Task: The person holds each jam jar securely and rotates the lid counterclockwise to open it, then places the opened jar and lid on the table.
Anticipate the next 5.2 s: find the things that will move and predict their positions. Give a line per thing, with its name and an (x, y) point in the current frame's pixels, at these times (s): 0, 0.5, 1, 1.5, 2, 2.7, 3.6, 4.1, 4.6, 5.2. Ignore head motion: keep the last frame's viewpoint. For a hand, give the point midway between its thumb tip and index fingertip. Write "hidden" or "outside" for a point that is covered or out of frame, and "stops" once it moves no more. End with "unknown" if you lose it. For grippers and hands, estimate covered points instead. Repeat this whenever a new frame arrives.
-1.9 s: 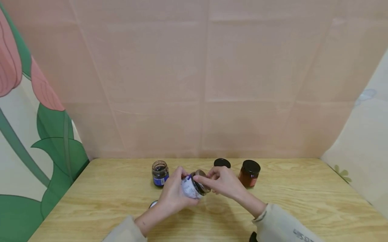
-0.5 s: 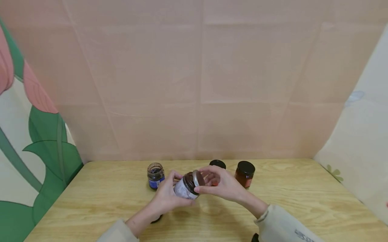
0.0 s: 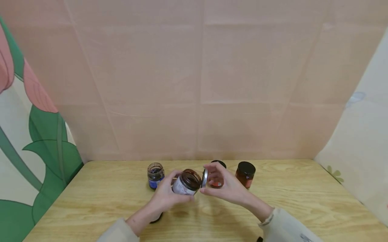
jam jar with white label: (187, 183) (186, 180) (187, 179) (187, 178) (187, 178) (187, 178) (186, 179) (187, 178) (189, 178) (194, 178)
silver jam-stained lid: (205, 179) (208, 184) (209, 192) (208, 201) (204, 206) (197, 212) (189, 214) (186, 214) (190, 215) (190, 215)
left hand: (197, 185) (195, 181) (196, 180) (195, 179) (196, 179) (195, 179) (194, 181) (194, 179) (196, 174) (203, 169)
right hand: (210, 178) (212, 184) (214, 193) (213, 202) (209, 208) (202, 216) (196, 220) (193, 218) (206, 215) (222, 199)

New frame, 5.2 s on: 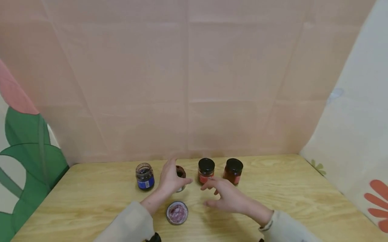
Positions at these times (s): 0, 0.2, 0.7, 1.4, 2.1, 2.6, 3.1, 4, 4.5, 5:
jam jar with bright red label: (206, 173) (206, 173) (206, 173) (206, 173) (206, 174) (206, 174) (213, 174) (212, 179) (213, 183) (212, 183)
black jar lid: (206, 164) (206, 164) (206, 164) (206, 164) (206, 164) (206, 165) (216, 165) (218, 171) stops
left hand: (192, 168) (196, 166) (206, 164) (213, 167) (214, 177) (214, 177) (220, 179) (219, 186) (220, 189) (220, 189)
right hand: (210, 197) (216, 192) (225, 184) (235, 183) (240, 183) (238, 183) (230, 167) (222, 172) (223, 177) (221, 177)

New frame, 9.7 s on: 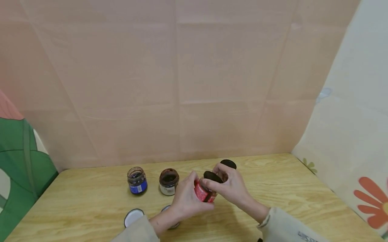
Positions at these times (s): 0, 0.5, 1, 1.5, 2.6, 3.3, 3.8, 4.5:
jam jar with bright red label: (206, 189) (204, 187) (203, 185) (203, 187) (202, 185) (204, 178) stops
black jar lid: (213, 177) (210, 175) (210, 174) (211, 175) (213, 176) (222, 173) (224, 187) (220, 199)
left hand: (215, 196) (213, 194) (212, 190) (214, 192) (214, 190) (213, 181) stops
right hand: (216, 181) (213, 178) (215, 177) (215, 177) (218, 178) (227, 174) (228, 187) (225, 199)

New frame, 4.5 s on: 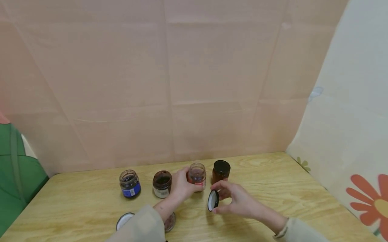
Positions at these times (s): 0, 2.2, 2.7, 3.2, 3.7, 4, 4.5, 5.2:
black jar lid: (213, 200) hidden (203, 215) stops
jar of dark red jam: (220, 175) (220, 175) (220, 175) (220, 175) (220, 175) (220, 175) (221, 174) (227, 179)
black jar lid: (222, 167) (222, 167) (222, 167) (222, 167) (222, 167) (222, 167) (222, 167) (230, 172)
left hand: (207, 180) (204, 172) (208, 170) (223, 163) (232, 162) (231, 166) (228, 174) (234, 186)

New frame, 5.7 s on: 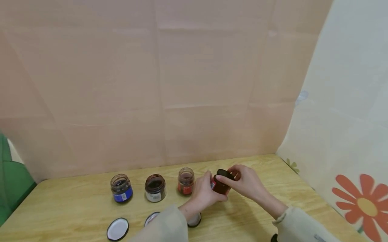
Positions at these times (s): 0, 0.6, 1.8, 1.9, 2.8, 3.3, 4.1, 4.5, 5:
jar of dark red jam: (221, 184) (219, 185) (217, 191) (217, 191) (216, 192) (214, 192) (214, 185) stops
left hand: (228, 190) (228, 191) (230, 195) (230, 195) (227, 201) (225, 202) (223, 190) stops
right hand: (230, 175) (230, 176) (228, 182) (228, 182) (227, 183) (221, 184) (225, 177) (224, 175) (227, 174)

